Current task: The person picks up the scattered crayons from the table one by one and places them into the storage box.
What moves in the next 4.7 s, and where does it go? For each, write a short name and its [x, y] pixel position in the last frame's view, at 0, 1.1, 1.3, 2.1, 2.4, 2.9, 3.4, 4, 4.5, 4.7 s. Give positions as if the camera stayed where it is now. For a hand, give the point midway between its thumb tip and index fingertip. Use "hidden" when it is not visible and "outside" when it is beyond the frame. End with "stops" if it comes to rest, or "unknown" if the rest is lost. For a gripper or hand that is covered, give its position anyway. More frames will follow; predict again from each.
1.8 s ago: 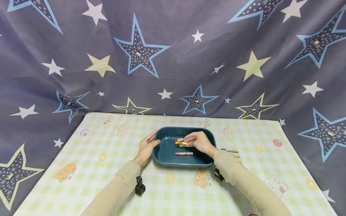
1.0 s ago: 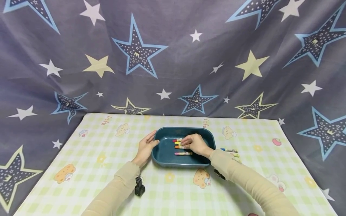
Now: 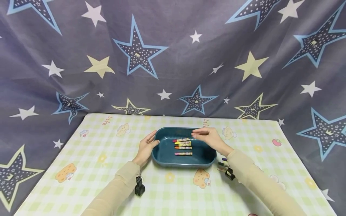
blue crayon: [229, 150] [229, 150] [228, 150] [229, 146] [228, 141] [209, 134] [184, 138] [182, 150] stops
right hand: [188, 133] [224, 145] [223, 147] [224, 145] [224, 140] [206, 133] [182, 137] [178, 146] [177, 145] [176, 143]

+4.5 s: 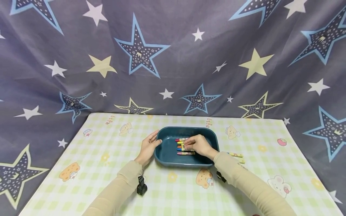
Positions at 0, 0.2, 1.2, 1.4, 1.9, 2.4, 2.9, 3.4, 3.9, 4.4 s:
light blue crayon with yellow wrapper: [235, 155] [235, 155] [235, 155] [235, 155] [235, 155] [232, 155] [232, 153] [232, 153] [229, 139] [205, 138]
right hand: [179, 145] [179, 143] [209, 131] [217, 134] [226, 146] [227, 151] [226, 152] [227, 150] [224, 137] [202, 137]

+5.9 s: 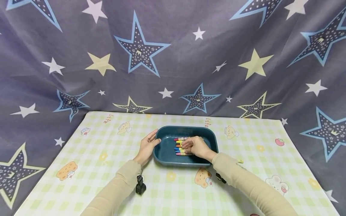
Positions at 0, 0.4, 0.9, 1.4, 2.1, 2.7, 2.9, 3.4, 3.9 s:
purple crayon: [240, 161] [240, 161] [240, 161] [240, 161] [240, 161] [233, 160] [233, 159] [234, 156] [228, 142]
right hand: [179, 148] [178, 147] [182, 140] [209, 137] [227, 154] [225, 157] [225, 156] [226, 154] [222, 140]

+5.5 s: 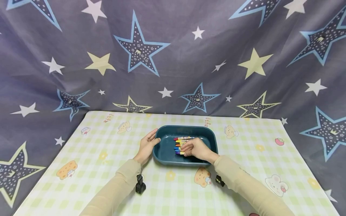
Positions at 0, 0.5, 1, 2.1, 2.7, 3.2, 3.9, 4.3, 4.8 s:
purple crayon: [184, 154] [184, 154] [185, 162] hidden hidden hidden hidden hidden hidden
green crayon: [229, 164] [229, 164] [229, 164] [229, 164] [229, 164] [229, 164] [229, 164] [228, 160] [215, 145]
right hand: [178, 152] [178, 151] [179, 149] [193, 140] [219, 148] [225, 160] [224, 162] [224, 159] [211, 144]

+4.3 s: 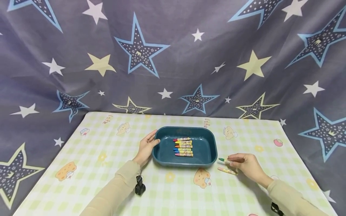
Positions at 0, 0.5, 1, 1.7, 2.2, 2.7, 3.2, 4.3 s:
green crayon: [227, 161] [215, 146] [188, 149] [183, 159] stops
peach crayon: [227, 170] [227, 170] [227, 170] [227, 170] [227, 170] [227, 170] [227, 170] [230, 156]
right hand: [223, 160] [210, 145] [184, 147] [179, 153] [179, 147] [211, 149] [219, 165] [222, 154]

